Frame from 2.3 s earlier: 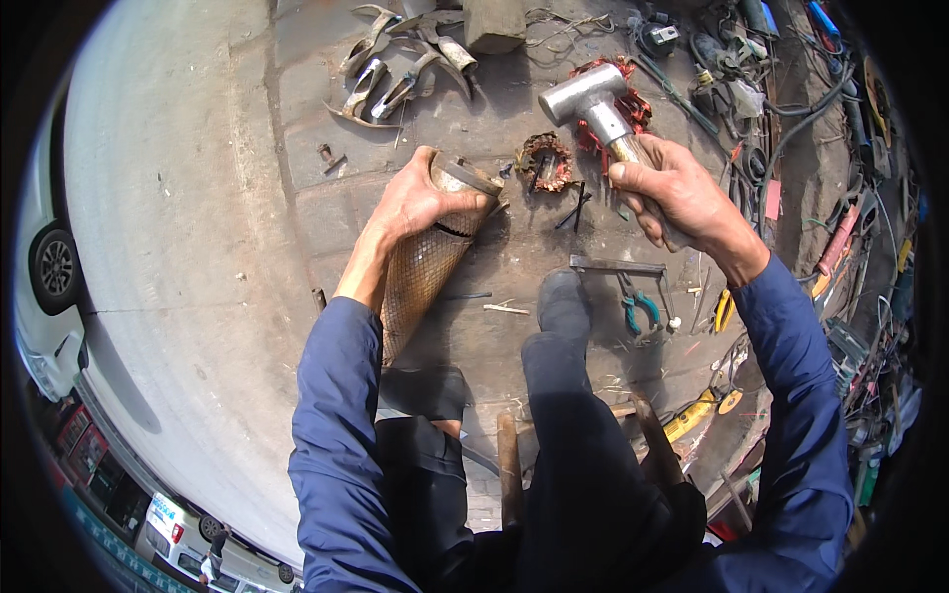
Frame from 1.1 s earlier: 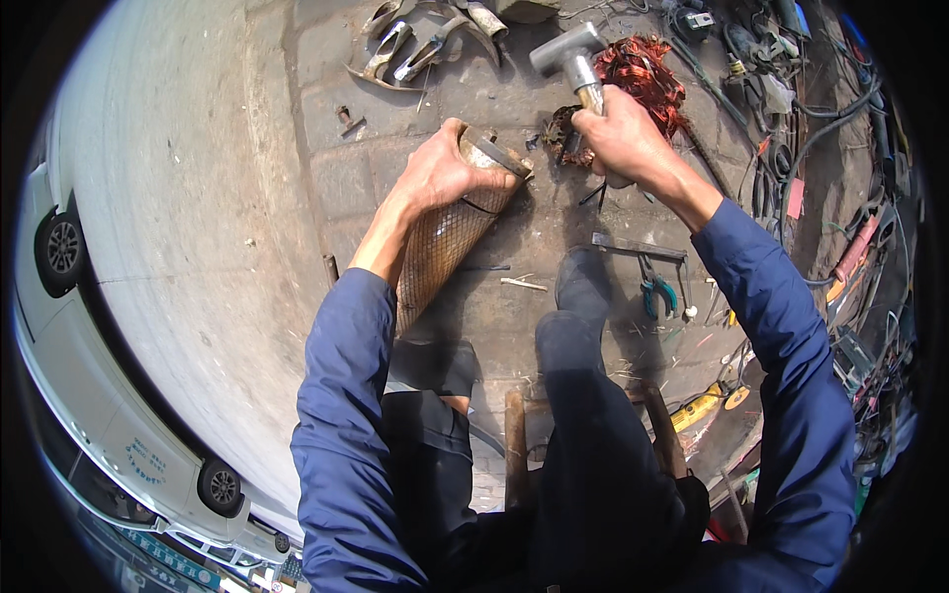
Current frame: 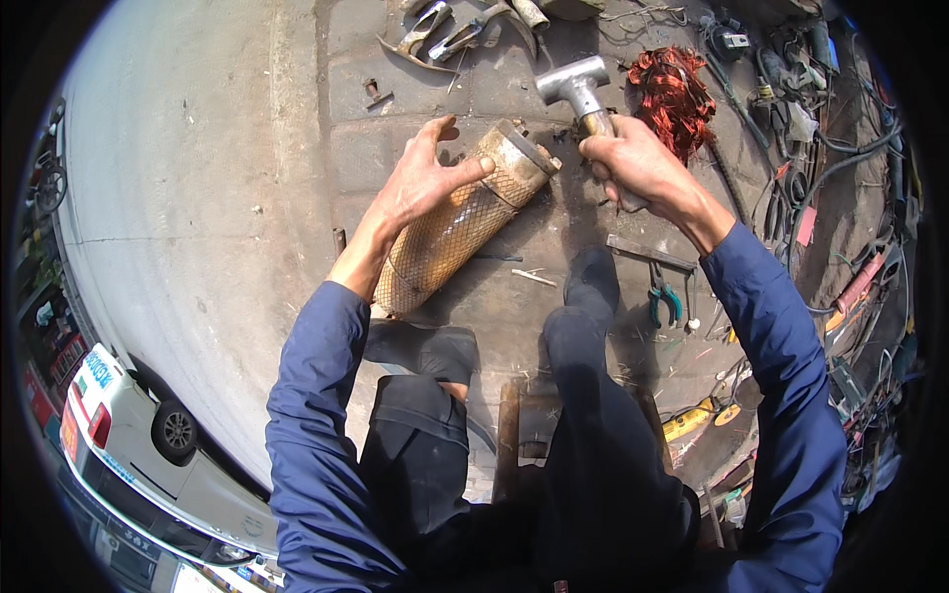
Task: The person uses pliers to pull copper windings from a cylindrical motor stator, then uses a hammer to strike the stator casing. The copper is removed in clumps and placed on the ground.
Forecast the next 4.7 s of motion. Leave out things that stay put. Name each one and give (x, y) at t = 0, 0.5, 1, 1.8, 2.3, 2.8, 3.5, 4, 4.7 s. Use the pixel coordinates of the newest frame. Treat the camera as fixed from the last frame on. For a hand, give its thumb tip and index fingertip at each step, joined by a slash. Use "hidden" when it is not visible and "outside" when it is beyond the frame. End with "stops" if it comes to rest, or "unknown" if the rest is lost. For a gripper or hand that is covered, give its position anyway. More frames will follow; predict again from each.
steel-headed hammer with wooden handle: (595, 119) (661, 48) (636, 58) (574, 140) (631, 113) (558, 128) (629, 255) (558, 266) (558, 266)
rusty mesh-covered cylindrical motor casing: (452, 225) (450, 226) (452, 227) (439, 232) (410, 247) (456, 231) (451, 233) stops
left hand: (499, 186)/(448, 126) (479, 251)/(431, 202) (478, 249)/(433, 204) (481, 244)/(432, 201) (419, 260)/(384, 230) (332, 338)/(349, 338) (319, 328)/(314, 335) (399, 309)/(373, 251) (395, 302)/(371, 261)
right hand: (586, 144)/(594, 152) (632, 78)/(640, 93) (632, 87)/(643, 96) (590, 164)/(595, 161) (643, 133)/(648, 134) (577, 152)/(585, 152) (640, 271)/(652, 251) (445, 228)/(413, 199) (468, 230)/(415, 198)

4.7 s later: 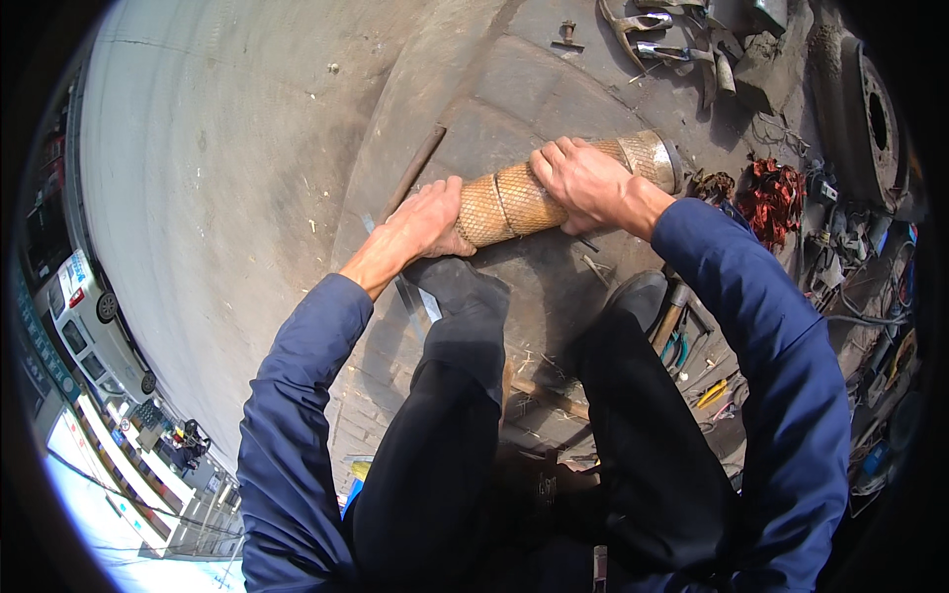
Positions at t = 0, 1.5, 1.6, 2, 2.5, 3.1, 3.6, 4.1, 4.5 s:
steel-headed hammer with wooden handle: (672, 314) (672, 314) (672, 314) (672, 314) (685, 303) (706, 303) (725, 170) (723, 168) (738, 174)
rusty mesh-covered cylindrical motor casing: (526, 199) (520, 197) (520, 195) (529, 187) (542, 178) (543, 173) (539, 175) (541, 174) (531, 183)
left hand: (464, 248)/(455, 196) (474, 254)/(449, 202) (474, 253)/(448, 202) (531, 231)/(502, 136) (546, 212)/(530, 141) (548, 211)/(529, 144) (546, 212)/(526, 145) (545, 215)/(527, 149) (421, 177)/(390, 158)
right hand: (574, 217)/(542, 160) (567, 202)/(542, 148) (567, 203)/(542, 149) (561, 208)/(533, 148) (678, 304)/(694, 298) (686, 324)/(686, 325) (695, 198)/(702, 212) (698, 194)/(701, 201) (722, 195)/(725, 204)

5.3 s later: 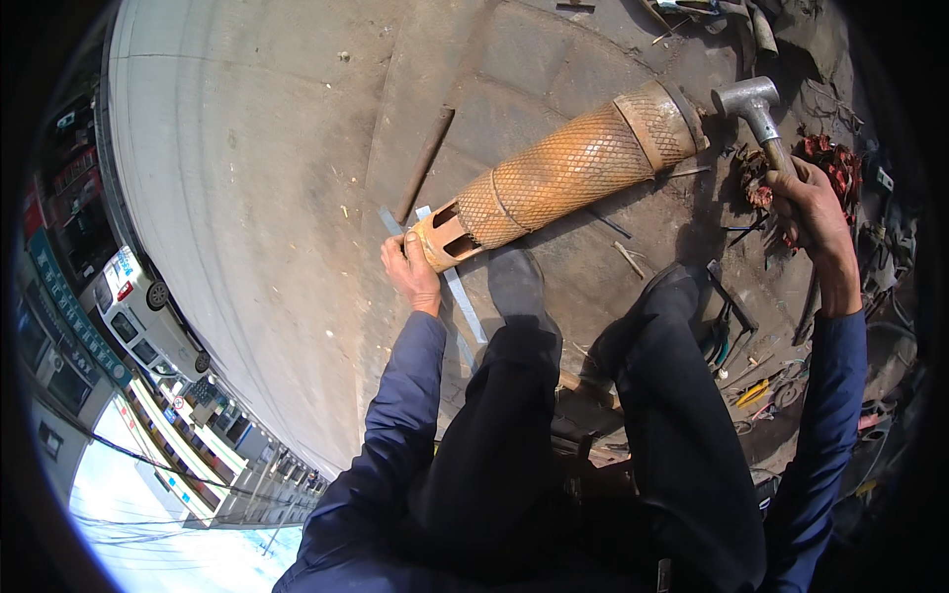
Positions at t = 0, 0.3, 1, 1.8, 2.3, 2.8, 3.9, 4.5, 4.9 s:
steel-headed hammer with wooden handle: (771, 144) (737, 161) (742, 147) (724, 154) (715, 247) (702, 264) (702, 264) (702, 264) (695, 261)
rusty mesh-covered cylindrical motor casing: (552, 178) (552, 178) (551, 176) (530, 182) (525, 179) (548, 175) (551, 186) (555, 175) (553, 165)
left hand: (409, 237)/(410, 240) (404, 236)/(407, 238) (400, 242)/(406, 242) (393, 243)/(394, 238) (390, 233)/(375, 224) (550, 224)/(510, 140) (554, 225)/(521, 153) (547, 225)/(514, 143) (629, 185)/(592, 97)
right hand: (769, 169)/(773, 179) (736, 194)/(741, 197) (746, 176)/(751, 182) (719, 196)/(722, 195) (704, 277)/(703, 272) (668, 150)/(683, 137) (656, 129)/(691, 143) (661, 103)/(678, 124) (691, 279)/(718, 278)

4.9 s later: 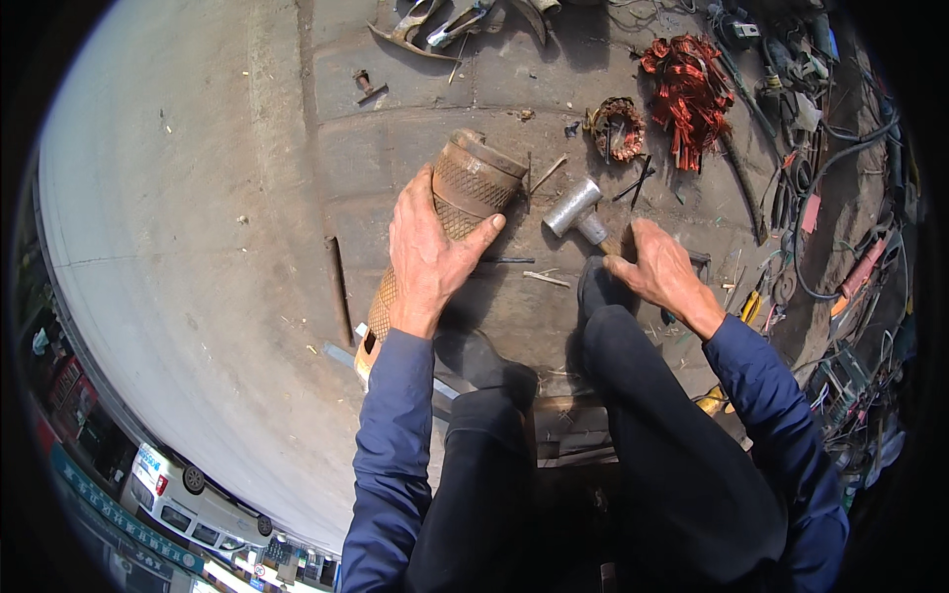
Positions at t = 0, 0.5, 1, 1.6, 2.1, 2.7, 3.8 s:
steel-headed hammer with wooden handle: (605, 245) (642, 155) (582, 143) (568, 165) (624, 75) (580, 102) (633, 229)
rusty mesh-covered cylindrical motor casing: (436, 237) (426, 247) (420, 251) (429, 261) (442, 262) (445, 262) (437, 269)
left hand: (495, 221)/(422, 166) (495, 217)/(423, 169) (499, 235)/(403, 168) (464, 291)/(398, 239) (413, 366)/(363, 329) (415, 361)/(367, 327) (410, 368)/(368, 330)
right hand: (612, 262)/(640, 244) (643, 195)/(648, 191) (599, 180)/(606, 176) (592, 200)/(602, 193) (630, 97)/(642, 106) (597, 126)/(606, 129) (645, 268)/(650, 255)

